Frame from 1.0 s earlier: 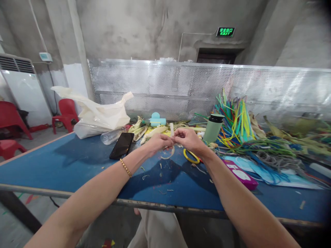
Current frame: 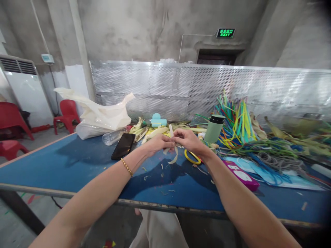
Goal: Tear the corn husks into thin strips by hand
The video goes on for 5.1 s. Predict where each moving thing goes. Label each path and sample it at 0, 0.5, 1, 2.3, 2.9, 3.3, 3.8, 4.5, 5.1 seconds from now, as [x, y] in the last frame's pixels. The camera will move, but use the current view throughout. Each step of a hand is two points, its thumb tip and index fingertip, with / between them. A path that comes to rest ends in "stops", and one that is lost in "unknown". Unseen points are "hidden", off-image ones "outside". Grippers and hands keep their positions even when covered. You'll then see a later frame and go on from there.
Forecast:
pale corn husk strip: [173, 143] [174, 148] [176, 148] [171, 135] [171, 134] [168, 133] [168, 133] [167, 132] [170, 134]
left hand: [178, 145]/[175, 150] [175, 153]/[173, 155] [179, 151]/[177, 154] [173, 137]/[170, 137] [173, 136]/[171, 135] [170, 133]/[168, 131] [170, 134]/[166, 133] [171, 134]/[167, 132] [173, 136]/[170, 135]
right hand: [172, 139]/[173, 141] [172, 135]/[173, 136] [172, 132]/[173, 134] [173, 135]/[174, 140] [173, 134]/[175, 138] [170, 135]/[174, 141] [168, 137]/[172, 140] [168, 137]/[171, 140] [173, 135]/[172, 138]

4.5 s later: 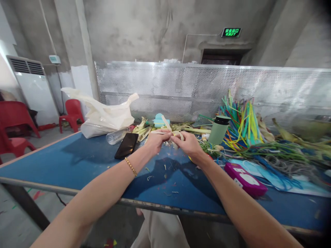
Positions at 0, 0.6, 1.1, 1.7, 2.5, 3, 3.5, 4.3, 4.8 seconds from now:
pale corn husk strip: [171, 133] [174, 135] [175, 134] [178, 139] [178, 141] stops
left hand: [175, 134]/[171, 133] [177, 136]/[174, 136] [178, 136]/[175, 136] [178, 140]/[178, 142] [184, 145]/[179, 148] [183, 145]/[178, 149] [183, 147]/[179, 149] [180, 150]/[176, 150] [178, 143]/[176, 144]
right hand: [172, 137]/[175, 141] [177, 136]/[176, 138] [177, 134]/[177, 138] [187, 127]/[185, 128] [177, 138]/[178, 139] [177, 138]/[178, 140] [176, 137]/[177, 139] [177, 135]/[179, 137] [176, 136]/[176, 137]

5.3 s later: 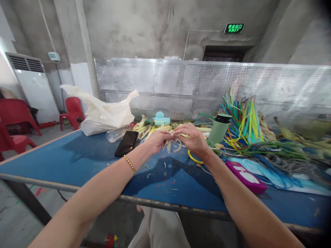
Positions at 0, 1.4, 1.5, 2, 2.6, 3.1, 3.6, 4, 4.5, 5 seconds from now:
pale corn husk strip: [172, 136] [171, 132] [172, 132] [175, 131] [175, 132] [174, 134] [169, 132] [170, 132] [173, 129] [175, 130]
left hand: [175, 138]/[174, 136] [173, 131]/[172, 130] [173, 131]/[172, 130] [176, 132]/[175, 133] [176, 136]/[174, 137] [175, 136]/[175, 138] [170, 131]/[169, 131] [172, 131]/[171, 131] [175, 133]/[174, 134] [177, 135]/[174, 137]
right hand: [174, 135]/[172, 136] [180, 134]/[170, 132] [182, 134]/[170, 131] [176, 132]/[176, 135] [177, 134]/[177, 137] [182, 134]/[182, 138] [175, 136]/[168, 132] [173, 136]/[171, 136] [176, 131]/[178, 132] [176, 132]/[179, 135]

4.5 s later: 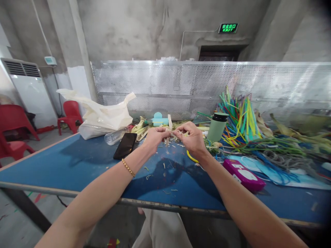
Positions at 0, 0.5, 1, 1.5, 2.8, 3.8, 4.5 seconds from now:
pale corn husk strip: [171, 130] [173, 131] [174, 132] [174, 132] [168, 132] [170, 134] [171, 137]
left hand: [173, 134]/[172, 134] [175, 136]/[172, 138] [175, 135]/[173, 138] [175, 135]/[172, 139] [166, 135]/[165, 138] [167, 138]/[166, 141] [169, 141]/[169, 142]
right hand: [174, 131]/[176, 132] [174, 132]/[177, 136] [174, 133]/[177, 136] [173, 133]/[177, 136] [182, 130]/[179, 131] [172, 138]/[171, 141] [172, 138]/[174, 138]

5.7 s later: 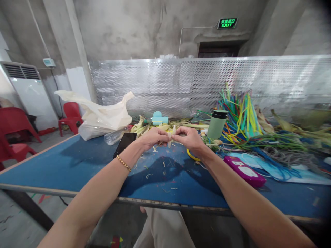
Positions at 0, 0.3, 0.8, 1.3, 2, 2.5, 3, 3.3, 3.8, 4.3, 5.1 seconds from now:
pale corn husk strip: [171, 136] [171, 137] [170, 136] [171, 135] [171, 135] [170, 135] [171, 136] [171, 136] [172, 137] [170, 139] [169, 146]
left hand: [172, 140]/[168, 142] [174, 141]/[169, 143] [170, 141]/[169, 143] [173, 137]/[170, 141] [170, 137]/[166, 140] [169, 138]/[166, 139] [171, 139]/[166, 141] [173, 138]/[169, 140] [173, 139]/[169, 140] [173, 142]/[169, 144] [170, 149]/[169, 148]
right hand: [172, 136]/[176, 138] [172, 137]/[176, 138] [170, 136]/[173, 138] [173, 135]/[178, 140] [174, 135]/[176, 136] [177, 135]/[174, 135] [175, 132]/[176, 136] [174, 132]/[173, 134] [175, 133]/[176, 135] [170, 136]/[172, 137] [170, 142]/[169, 143]

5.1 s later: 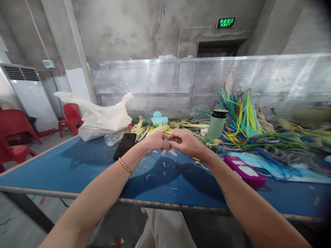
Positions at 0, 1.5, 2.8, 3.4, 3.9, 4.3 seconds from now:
pale corn husk strip: [169, 146] [173, 140] [171, 140] [171, 140] [172, 140] [169, 134]
left hand: [170, 149]/[169, 149] [176, 142]/[174, 143] [175, 143]/[171, 145] [176, 138]/[172, 145] [176, 140]/[173, 145] [171, 132]/[170, 137]
right hand: [170, 142]/[168, 143] [173, 131]/[177, 136] [171, 137]/[173, 139] [171, 137]/[176, 140] [172, 133]/[176, 140] [172, 135]/[173, 137]

